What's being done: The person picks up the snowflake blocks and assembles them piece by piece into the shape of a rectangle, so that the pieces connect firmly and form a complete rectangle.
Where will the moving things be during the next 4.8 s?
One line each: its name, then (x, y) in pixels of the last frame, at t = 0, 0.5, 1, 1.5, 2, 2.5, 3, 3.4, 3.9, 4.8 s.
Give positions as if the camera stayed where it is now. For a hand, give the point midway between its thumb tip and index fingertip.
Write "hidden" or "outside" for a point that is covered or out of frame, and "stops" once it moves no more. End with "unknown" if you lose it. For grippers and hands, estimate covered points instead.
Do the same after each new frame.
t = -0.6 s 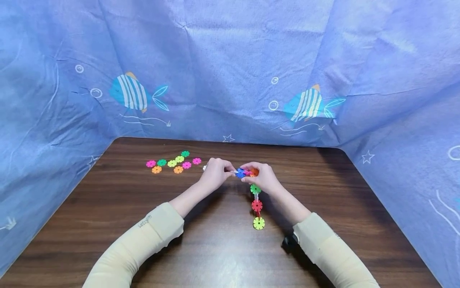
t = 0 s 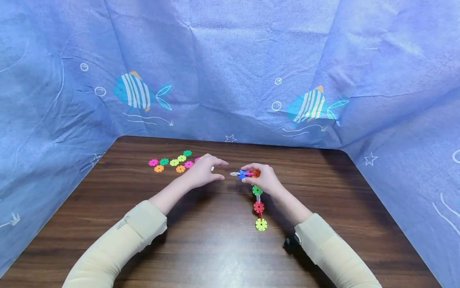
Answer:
orange snowflake block: (180, 169) (180, 169) (180, 169) (181, 169) (181, 167) (191, 163) (207, 165) (218, 169) (225, 171) (226, 173)
left hand: (226, 172) (200, 164) (183, 165) (181, 169) (182, 168) (192, 163) (207, 164) (218, 167) (225, 169) (227, 171)

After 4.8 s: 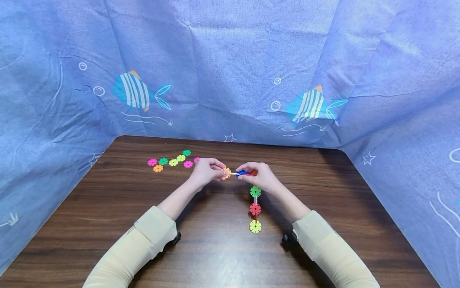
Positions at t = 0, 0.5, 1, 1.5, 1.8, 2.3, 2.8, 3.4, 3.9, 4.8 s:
multicolored snowflake block assembly: (255, 192) (257, 190) (257, 190) (255, 193) (256, 193) (251, 194) (248, 198) (242, 203) (239, 200) (237, 199)
white snowflake block: (234, 174) (235, 172) (236, 172) (235, 173) (238, 172) (240, 170) (245, 172) (249, 179) stops
orange snowflake block: (226, 173) (228, 173) (229, 173) (229, 173) (231, 172) (234, 166) (240, 167) (246, 171) (250, 170) (252, 171)
pink snowflake block: (188, 164) (188, 164) (188, 164) (188, 164) (188, 164) (188, 164) (188, 164) (188, 166) (192, 163) (221, 169)
left hand: (227, 171) (229, 171) (230, 171) (228, 171) (214, 162) (193, 157) (187, 162) (189, 165) (192, 163) (222, 167)
right hand: (238, 175) (239, 174) (240, 174) (238, 175) (242, 175) (248, 172) (250, 176) (253, 178) (255, 178) (253, 174)

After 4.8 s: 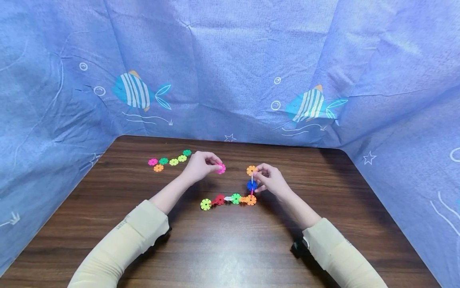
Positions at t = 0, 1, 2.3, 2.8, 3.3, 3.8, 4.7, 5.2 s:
pink snowflake block: (221, 169) (240, 172) stops
left hand: (222, 166) (240, 169) (241, 172) (242, 172) (242, 173) (243, 174) (217, 191) (214, 201)

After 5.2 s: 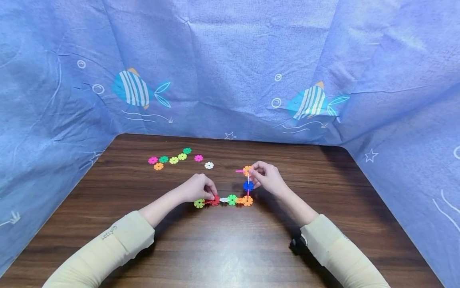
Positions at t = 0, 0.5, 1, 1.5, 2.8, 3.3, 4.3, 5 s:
white snowflake block: (209, 165) (209, 165) (209, 165) (209, 165) (210, 164) (217, 162) (232, 173) (233, 173)
left hand: (215, 199) (219, 199) (217, 190) (209, 164) (208, 164) (216, 161) (228, 173) (231, 172)

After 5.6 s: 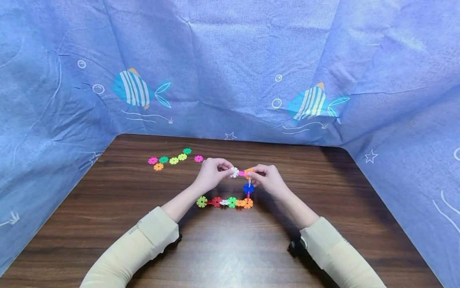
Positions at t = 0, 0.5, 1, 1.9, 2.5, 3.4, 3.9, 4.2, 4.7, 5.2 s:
pink snowflake block: (199, 158) (199, 158) (199, 158) (199, 158) (199, 158) (198, 163) (198, 162) (203, 159) (214, 163) (221, 168)
left hand: (234, 171) (233, 172) (233, 172) (206, 152) (200, 155) (198, 162) (199, 162) (204, 159) (215, 163) (222, 167)

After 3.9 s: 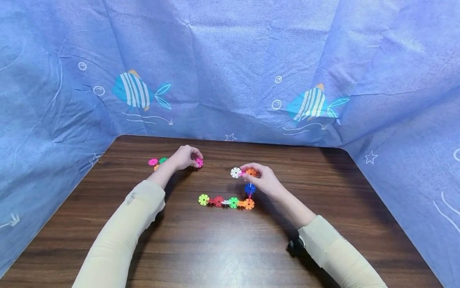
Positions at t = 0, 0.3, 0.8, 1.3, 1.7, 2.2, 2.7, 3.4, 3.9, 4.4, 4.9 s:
pink snowflake block: (198, 163) (203, 160) (214, 164) (221, 169) (225, 171) (227, 172) (229, 173) (231, 173) (232, 176) (234, 176) (236, 174)
left hand: (200, 163) (204, 160) (215, 164) (222, 168) (225, 170) (227, 171) (228, 171) (230, 172) (225, 170) (204, 167) (175, 167)

